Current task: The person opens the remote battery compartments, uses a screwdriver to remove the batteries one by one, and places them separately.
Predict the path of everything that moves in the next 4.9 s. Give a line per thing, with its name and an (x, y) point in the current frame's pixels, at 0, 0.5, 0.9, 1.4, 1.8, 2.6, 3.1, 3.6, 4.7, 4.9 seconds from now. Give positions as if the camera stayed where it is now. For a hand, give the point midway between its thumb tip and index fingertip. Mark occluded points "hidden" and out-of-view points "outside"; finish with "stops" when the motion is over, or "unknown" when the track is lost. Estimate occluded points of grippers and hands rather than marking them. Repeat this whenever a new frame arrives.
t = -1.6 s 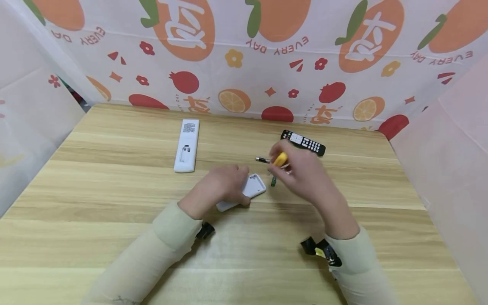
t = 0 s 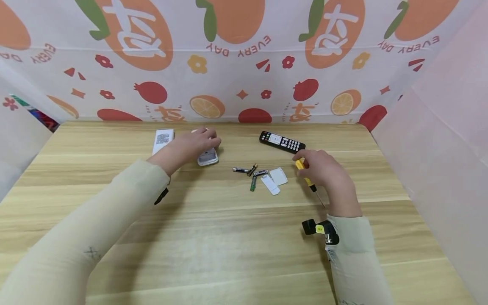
black remote: (282, 142) (282, 142) (284, 143) (281, 140) (263, 150) (245, 174) (241, 181) (238, 177) (237, 202) (236, 201)
black battery cover: hidden hidden hidden hidden (274, 150) (234, 173) (228, 182) hidden (277, 173) (274, 171)
black and copper battery: hidden hidden hidden hidden hidden hidden hidden (241, 175) (241, 202) (241, 201)
black and copper battery: hidden hidden hidden hidden hidden hidden hidden (248, 178) (249, 205) (250, 204)
left hand: (195, 149) (235, 145) (265, 141) (261, 141) (240, 148) (233, 175) (234, 179) (231, 181) (225, 208) (225, 206)
right hand: (283, 168) (283, 173) (282, 170) (283, 153) (270, 135) (235, 171) (233, 175) (239, 171) (280, 164) (283, 167)

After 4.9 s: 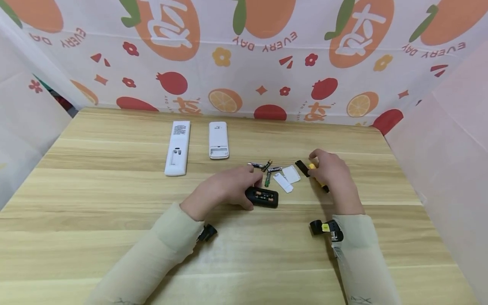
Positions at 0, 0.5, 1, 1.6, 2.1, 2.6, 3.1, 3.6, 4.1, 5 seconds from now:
yellow screwdriver: (321, 181) (289, 167) (266, 175) (267, 206) (262, 183) (261, 181) (260, 183) (264, 198) (269, 175) (319, 172)
black remote: (252, 196) (252, 197) (252, 197) (250, 197) (251, 195) (251, 198) (251, 198) (250, 197) (253, 191) (254, 160)
black and copper battery: (263, 194) (262, 196) (260, 195) (257, 185) (255, 177) (255, 177) (255, 177) (255, 177) (255, 177) hidden
black and copper battery: (266, 199) (264, 201) (264, 201) hidden hidden (264, 201) (263, 200) (262, 192) (261, 183) (261, 183)
left hand: (242, 200) (237, 202) (237, 201) (235, 200) (234, 199) (235, 202) (242, 194) (235, 201) (234, 198) (240, 162)
right hand: (299, 164) (275, 149) (254, 164) (255, 211) (249, 186) (247, 176) (245, 184) (249, 204) (254, 179) (293, 157)

